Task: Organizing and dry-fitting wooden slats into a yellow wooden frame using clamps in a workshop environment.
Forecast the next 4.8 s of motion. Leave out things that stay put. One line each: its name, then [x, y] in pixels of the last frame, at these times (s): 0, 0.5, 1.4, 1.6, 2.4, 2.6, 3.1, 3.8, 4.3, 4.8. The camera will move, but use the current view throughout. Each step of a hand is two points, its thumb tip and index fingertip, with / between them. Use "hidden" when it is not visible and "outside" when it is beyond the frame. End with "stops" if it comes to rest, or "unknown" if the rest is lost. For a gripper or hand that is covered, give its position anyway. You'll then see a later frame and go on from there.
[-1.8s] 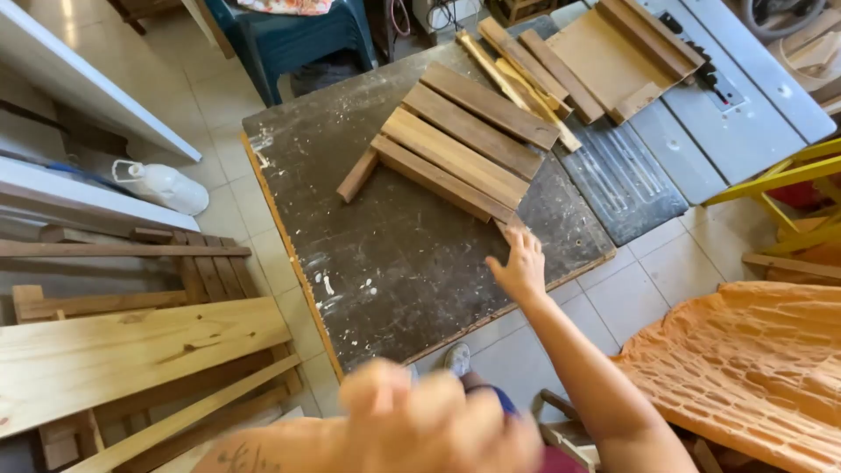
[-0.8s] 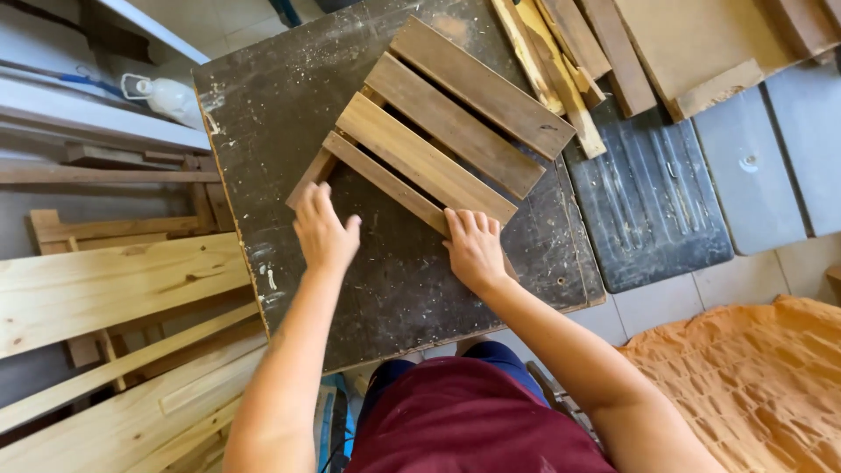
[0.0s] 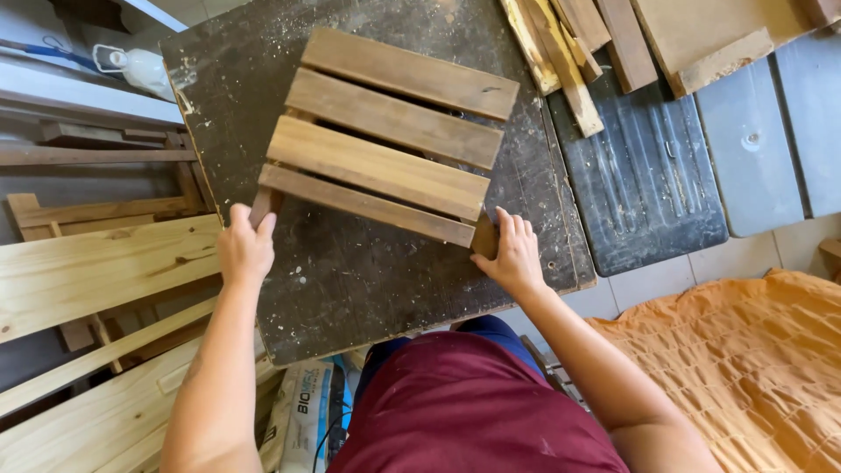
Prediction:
slatted wooden panel: [392, 138] [306, 156] [300, 101] [305, 103] [299, 104] [308, 96] [325, 100] [317, 99] stops
wooden slat with a split edge: [485, 234] [484, 188] [458, 242] [452, 237] [414, 194] [414, 194] [414, 251] [439, 302] [398, 345] [422, 353]
red-handled pliers: hidden [423, 114] [423, 114] [423, 114] [423, 114] [429, 125] [424, 222] [431, 236] stops
left hand: [273, 215]/[253, 218] [259, 292]/[258, 294] [260, 237]/[252, 246] [261, 233]/[250, 243] [254, 229]/[245, 240] [256, 213]/[243, 224] [282, 216]/[259, 218] [408, 315]/[416, 322] [370, 353]/[385, 362] [381, 365]/[397, 342]
right hand: [475, 262]/[498, 208] [515, 243]/[502, 226] [512, 288]/[503, 259] [511, 283]/[502, 251] [445, 143]/[437, 111] [448, 141]/[440, 116] [472, 229]/[459, 216] [497, 274]/[492, 243] [465, 311]/[466, 289] [470, 342]/[474, 324]

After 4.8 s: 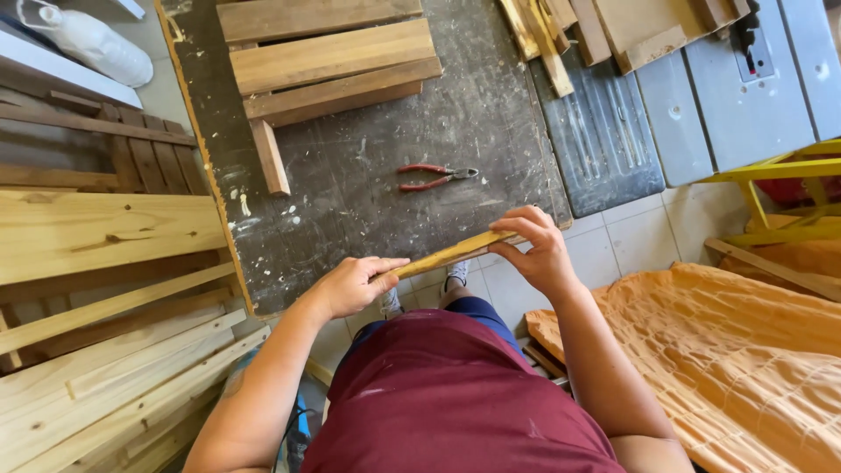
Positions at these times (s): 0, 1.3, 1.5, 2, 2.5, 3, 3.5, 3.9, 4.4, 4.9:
wooden slat with a split edge: [444, 256] [465, 107] [467, 92] [479, 100] [487, 99] [488, 98] hidden hidden hidden hidden
fibreboard saw sled with wooden rails: [664, 22] [664, 22] outside [635, 5] [623, 35] [623, 35] [623, 35] [623, 35] hidden hidden
left hand: [398, 277]/[409, 262] [484, 133]/[449, 137] [486, 117]/[454, 120] [499, 132]/[466, 122] [503, 162]/[483, 149] [507, 217]/[502, 216] [744, 292]/[741, 290] [820, 282]/[818, 278] outside outside
right hand: [486, 247]/[492, 227] [612, 77]/[656, 28] [611, 79]/[639, 34] [603, 101]/[631, 64] [597, 129]/[630, 84] [627, 248]/[637, 242] [757, 315]/[757, 310] outside/[831, 312] outside outside

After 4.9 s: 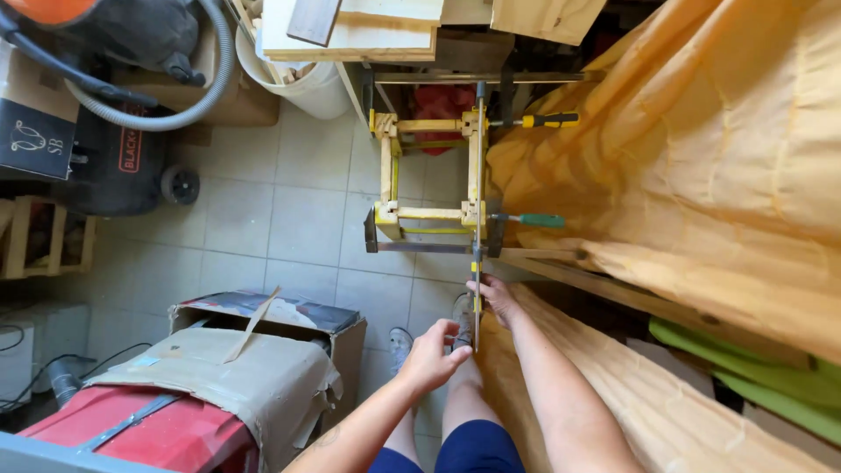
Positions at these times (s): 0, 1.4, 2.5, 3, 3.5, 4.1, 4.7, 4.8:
bar clamp with yellow and black handle: [478, 210] [479, 189] stops
left hand: [468, 351]/[457, 330] [480, 310]/[480, 299] [485, 313]/[479, 312] stops
right hand: [463, 283]/[467, 279] [458, 278]/[448, 275] [462, 278]/[460, 275] [462, 273]/[455, 268] [458, 283]/[449, 280] [459, 284]/[450, 282] stops

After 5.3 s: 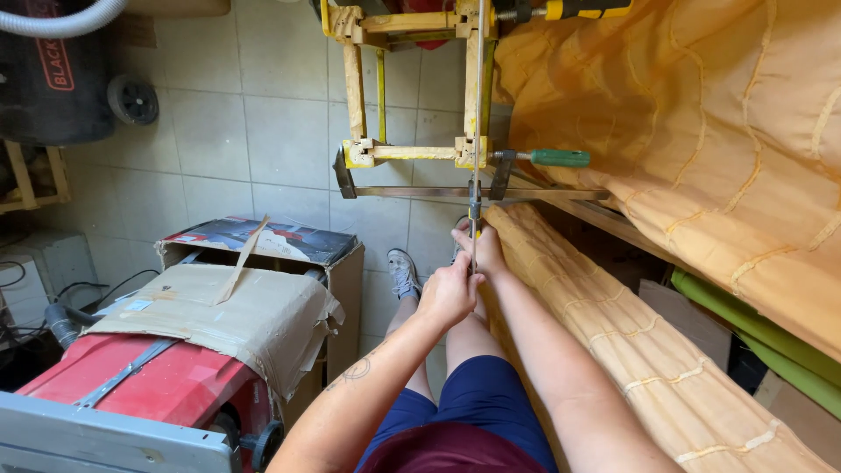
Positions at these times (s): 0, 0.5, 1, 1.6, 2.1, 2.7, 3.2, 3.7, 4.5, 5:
bar clamp with yellow and black handle: [477, 131] [477, 127] [477, 128] [478, 127] [474, 116] [452, 115] [410, 113] [391, 123] [104, 431] outside
left hand: [481, 275]/[469, 271] [479, 273]/[469, 268] [479, 274]/[468, 267] [481, 271]/[472, 257] [489, 275]/[480, 249] [487, 274]/[482, 249] [451, 265]/[445, 251] [428, 270]/[427, 259] [324, 450]/[318, 426] outside
right hand: [452, 229]/[459, 226] [453, 224]/[460, 220] [450, 231]/[447, 221] [466, 237]/[463, 228] [467, 243]/[468, 228] [474, 235]/[472, 225] [467, 235]/[472, 231] [454, 243]/[465, 240] [310, 381]/[312, 369] outside

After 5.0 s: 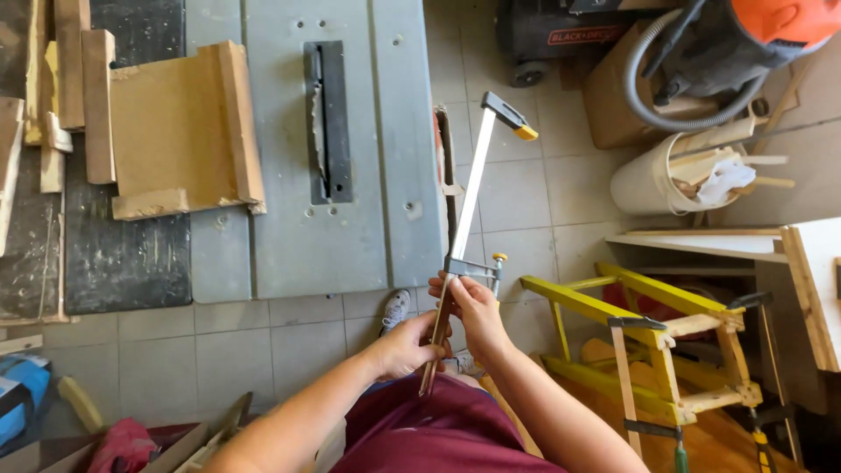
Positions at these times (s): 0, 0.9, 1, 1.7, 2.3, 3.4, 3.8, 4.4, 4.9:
bar clamp with yellow and black handle: [463, 230] [341, 173] [348, 177] [363, 187] stops
bar clamp with green handle: [628, 407] [628, 407] [628, 407] [628, 407] [616, 393] [604, 387] [613, 388] stops
left hand: [447, 352]/[446, 337] [347, 296]/[352, 287] [347, 291]/[348, 283] [467, 316]/[449, 306] [614, 367]/[603, 360] [606, 367]/[591, 361] [611, 366]/[596, 361] [615, 363]/[596, 357] [616, 361]/[593, 354]
right hand: [455, 276]/[437, 278] [360, 168]/[370, 159] [423, 214]/[421, 209] [653, 451]/[671, 448] [641, 445]/[634, 436] [647, 448]/[652, 435] [646, 444]/[638, 437] [638, 445]/[634, 440] [648, 451]/[648, 435]

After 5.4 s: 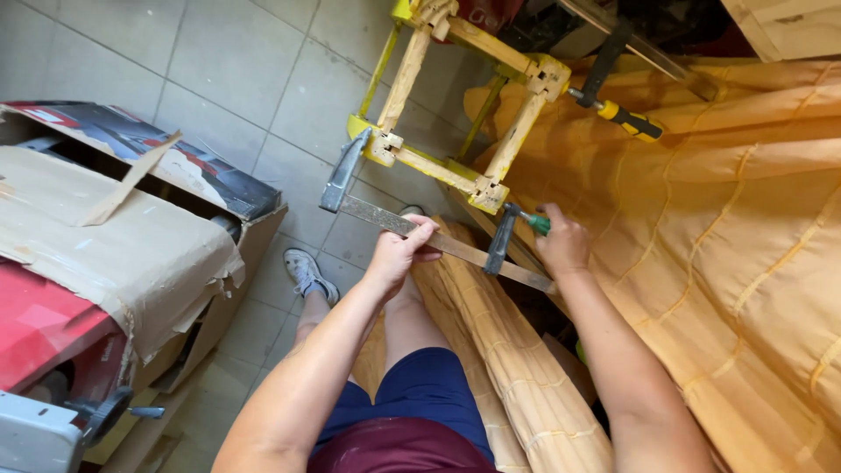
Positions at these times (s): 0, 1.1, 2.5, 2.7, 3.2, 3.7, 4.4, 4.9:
bar clamp with green handle: [438, 242] [380, 280] outside outside outside outside stops
yellow wooden stool frame: [460, 105] [460, 105] [460, 105] [460, 105] [460, 105] [464, 90] [330, 120] [249, 145]
left hand: [430, 223]/[433, 225] [378, 266]/[384, 267] outside outside outside [157, 419]/[157, 419] [181, 415]/[189, 418] [199, 362]/[201, 359]
right hand: [535, 230]/[534, 209] [472, 324]/[491, 308] outside [88, 455]/[92, 442] [430, 172]/[438, 168] [477, 136]/[501, 127] [350, 167]/[368, 143] [259, 182]/[288, 152]

